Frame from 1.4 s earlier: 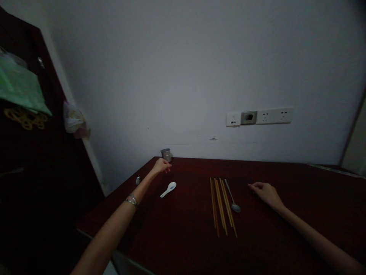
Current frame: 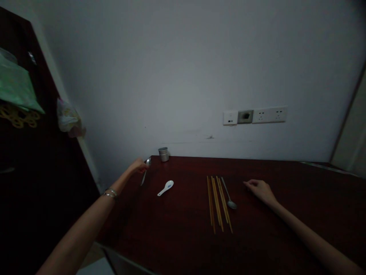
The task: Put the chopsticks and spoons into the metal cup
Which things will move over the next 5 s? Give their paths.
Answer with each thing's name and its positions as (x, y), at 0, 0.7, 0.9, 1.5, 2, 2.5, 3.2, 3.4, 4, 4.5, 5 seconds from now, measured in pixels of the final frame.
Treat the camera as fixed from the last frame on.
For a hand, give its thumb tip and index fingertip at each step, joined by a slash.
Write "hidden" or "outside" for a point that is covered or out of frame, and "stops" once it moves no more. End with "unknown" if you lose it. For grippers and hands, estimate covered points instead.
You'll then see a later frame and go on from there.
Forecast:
short metal spoon: hidden (222, 171) (221, 172) (224, 169) (229, 163) (225, 170) (228, 170) (225, 167) (228, 171) (233, 185) (233, 188)
right hand: (244, 182)/(246, 188) (243, 180)/(245, 187) (243, 179)/(244, 184) (220, 180)/(221, 178) (232, 172)/(231, 175) (236, 163)/(235, 167) (234, 160)/(234, 163) (230, 165)/(230, 168) (228, 170)/(229, 173) (233, 184)/(234, 184) (234, 188)/(234, 187)

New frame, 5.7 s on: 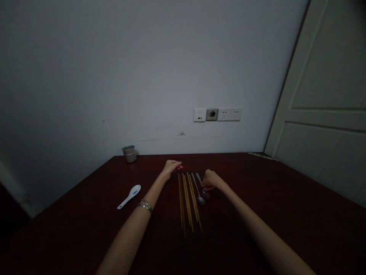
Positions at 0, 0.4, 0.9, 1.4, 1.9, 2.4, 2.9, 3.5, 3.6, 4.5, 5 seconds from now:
white ceramic soup spoon: (130, 196) (130, 196) (130, 196) (130, 196) (130, 196) (130, 197) (144, 187) (182, 156) (186, 156) (197, 169) (200, 172)
left hand: (182, 162)/(181, 165) (181, 163)/(180, 166) (184, 159)/(184, 161) (163, 158)/(164, 161) (124, 189)/(117, 194) (127, 207)/(122, 216) (134, 184)/(129, 194) (179, 144)/(176, 151) (183, 144)/(181, 150) (199, 152)/(197, 157) (202, 155)/(199, 161)
right hand: (203, 187)/(204, 187) (203, 178)/(208, 182) (217, 169)/(218, 176) (216, 171)/(217, 178) (215, 173)/(217, 179) (215, 173)/(216, 179) (215, 173)/(217, 180) (215, 172)/(217, 180) (215, 172)/(217, 180) (213, 161)/(210, 164) (201, 166)/(200, 167)

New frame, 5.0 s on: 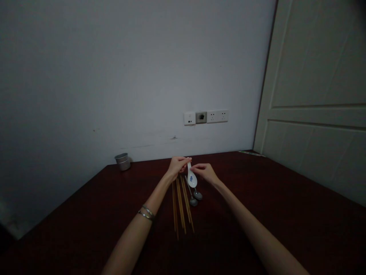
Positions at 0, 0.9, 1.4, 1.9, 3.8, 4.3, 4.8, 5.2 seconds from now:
white ceramic soup spoon: (191, 175) (199, 180) (200, 183) stops
metal cup: (122, 162) (122, 162) (122, 162) (122, 162) (122, 162) (126, 159) (129, 156) (166, 155)
left hand: (191, 158)/(189, 164) (165, 162)/(167, 165) (161, 163)/(164, 166) (161, 164)/(164, 167) (128, 160)/(116, 162) unknown
right hand: (191, 169)/(191, 170) (200, 176)/(200, 178) (200, 178)/(200, 180) (200, 179)/(200, 181) (208, 172)/(207, 177) stops

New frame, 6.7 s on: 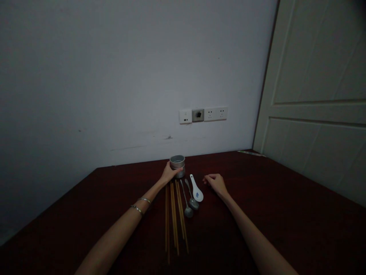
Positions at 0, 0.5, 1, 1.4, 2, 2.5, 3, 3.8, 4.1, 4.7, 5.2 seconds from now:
pair of brown wooden chopsticks: (168, 220) (168, 220) (168, 220) (168, 220) (168, 218) (167, 197) (178, 184) (183, 186) stops
left hand: (182, 169)/(176, 161) (169, 169)/(165, 166) (168, 192)/(164, 197) (169, 195)/(164, 196) (171, 195)/(167, 193) (167, 171)/(166, 174) (179, 160)/(178, 162) (183, 164)/(181, 165) stops
right hand: (207, 177)/(204, 182) (206, 177)/(204, 182) (206, 179)/(203, 184) (205, 179)/(203, 183) (205, 179)/(203, 184) (205, 176)/(203, 181) (186, 172)/(183, 168) (182, 177)/(179, 172) (182, 175)/(180, 171) (181, 176)/(177, 175) (182, 176)/(178, 176)

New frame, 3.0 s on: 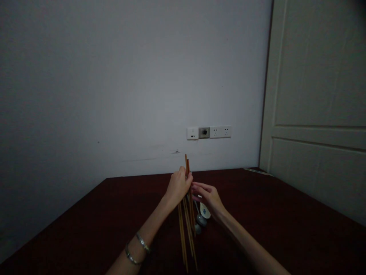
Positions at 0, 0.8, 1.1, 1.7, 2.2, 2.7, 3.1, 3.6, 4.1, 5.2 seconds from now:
pair of brown wooden chopsticks: (190, 196) (196, 198) (196, 197) (195, 198) (195, 199) stops
left hand: (191, 174)/(189, 175) (195, 178)/(192, 179) (196, 175)/(195, 178) (195, 176)/(194, 177) (194, 177)/(194, 177) (195, 177)/(194, 177) (195, 177)/(192, 177) (196, 178)/(192, 177) stops
right hand: (197, 185)/(194, 182) (194, 189)/(191, 185) (195, 188)/(191, 184) (194, 188)/(190, 188) (195, 189)/(190, 188) (195, 188)/(190, 188) (194, 189)/(190, 189) (194, 190)/(190, 190) (194, 192)/(191, 191) (195, 192)/(192, 196)

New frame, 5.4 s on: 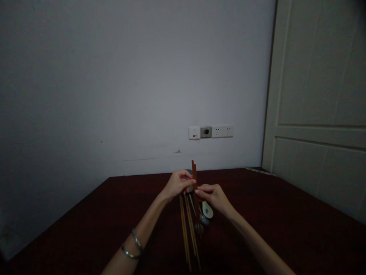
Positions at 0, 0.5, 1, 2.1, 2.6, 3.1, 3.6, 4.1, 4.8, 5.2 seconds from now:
left hand: (198, 181)/(193, 181) (198, 181)/(193, 181) (198, 183)/(194, 183) (199, 184)/(194, 185) (200, 185)/(195, 186) (199, 179)/(199, 179) (196, 174)/(196, 177) (194, 173)/(195, 175) (196, 177)/(198, 180) (196, 178)/(198, 182)
right hand: (196, 192)/(193, 195) (197, 191)/(194, 195) (197, 191)/(194, 195) (197, 191)/(194, 193) (198, 190)/(193, 191) (195, 192)/(192, 194) (193, 191)/(190, 189) (196, 164)/(192, 156) (194, 167)/(190, 165) (194, 168)/(190, 166)

